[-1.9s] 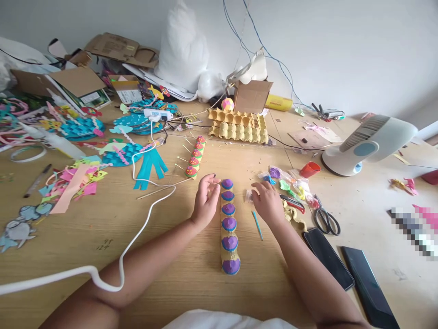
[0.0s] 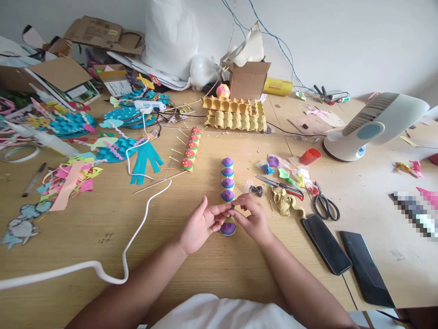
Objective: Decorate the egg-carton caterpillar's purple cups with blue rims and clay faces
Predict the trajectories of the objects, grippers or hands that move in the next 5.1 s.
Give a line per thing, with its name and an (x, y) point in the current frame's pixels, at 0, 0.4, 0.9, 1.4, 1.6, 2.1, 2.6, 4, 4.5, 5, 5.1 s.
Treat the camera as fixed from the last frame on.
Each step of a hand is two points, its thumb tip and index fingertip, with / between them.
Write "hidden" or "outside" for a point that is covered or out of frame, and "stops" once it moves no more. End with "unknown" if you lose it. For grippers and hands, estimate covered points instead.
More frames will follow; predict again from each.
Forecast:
small piece of black clay: (233, 207) (232, 208) (233, 209) (231, 209) (230, 210) (232, 211) (228, 207) (227, 208) (229, 198) (233, 186) (233, 187)
left hand: (205, 194)/(233, 205) (205, 197)/(234, 207) (206, 197)/(233, 207) (206, 202)/(233, 211) (206, 203)/(234, 212) (204, 199)/(233, 209) (222, 216)/(225, 208) (221, 215)/(225, 210) (219, 203)/(224, 199) (227, 189)/(231, 184) (229, 192)/(232, 186)
right hand: (229, 209)/(230, 205) (232, 207)/(230, 208) (230, 211)/(231, 207) (230, 213)/(232, 210) (231, 211)/(232, 210) (232, 206)/(231, 211) (234, 205)/(231, 217) (231, 208)/(231, 218) (237, 196)/(236, 203) (238, 187)/(236, 196) (236, 189)/(234, 198)

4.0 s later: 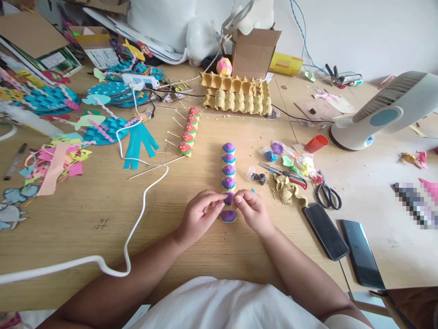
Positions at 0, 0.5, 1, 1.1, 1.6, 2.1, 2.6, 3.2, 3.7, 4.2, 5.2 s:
small piece of black clay: (230, 196) (231, 186) (236, 173) (236, 174) stops
left hand: (223, 203)/(227, 198) (221, 191)/(226, 187) (230, 176)/(233, 171) (231, 179)/(234, 173) (233, 183)/(235, 182) (232, 181)/(235, 178) (231, 181)/(236, 177) (228, 178)/(233, 175) (228, 177)/(232, 174) (229, 178)/(233, 176) (231, 180)/(234, 176)
right hand: (234, 196)/(234, 206) (240, 183)/(238, 191) (241, 174)/(238, 183) (239, 176)/(236, 186) (239, 178)/(236, 188) (237, 179)/(236, 183) (236, 179)/(236, 183) (238, 177)/(237, 181) (236, 177)/(236, 184) (240, 175)/(235, 192) (237, 178)/(237, 180)

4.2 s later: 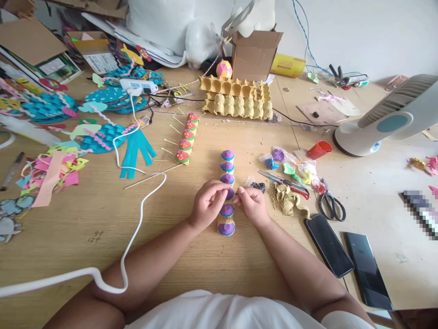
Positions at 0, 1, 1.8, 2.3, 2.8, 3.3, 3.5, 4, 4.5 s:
right hand: (237, 187)/(233, 204) (234, 190)/(234, 192) (236, 189)/(235, 193) (236, 188)/(234, 192) (235, 189)/(229, 197) (234, 192)/(229, 196) (232, 192)/(231, 195) stops

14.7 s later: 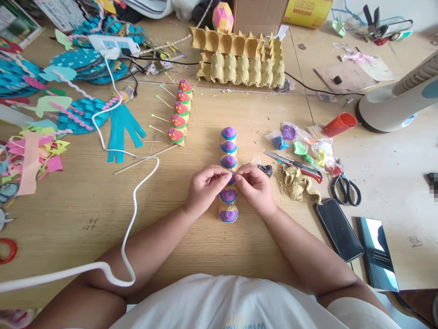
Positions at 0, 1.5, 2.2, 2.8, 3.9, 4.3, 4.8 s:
egg-carton caterpillar with purple cups: (229, 175) (229, 175) (229, 175) (228, 156) stops
small piece of black clay: (233, 174) (232, 170) (231, 179) (231, 170) (230, 183) stops
left hand: (230, 174)/(231, 176) (226, 171)/(225, 171) (229, 181)/(229, 181) (224, 172)/(224, 172) (227, 194)/(228, 189) stops

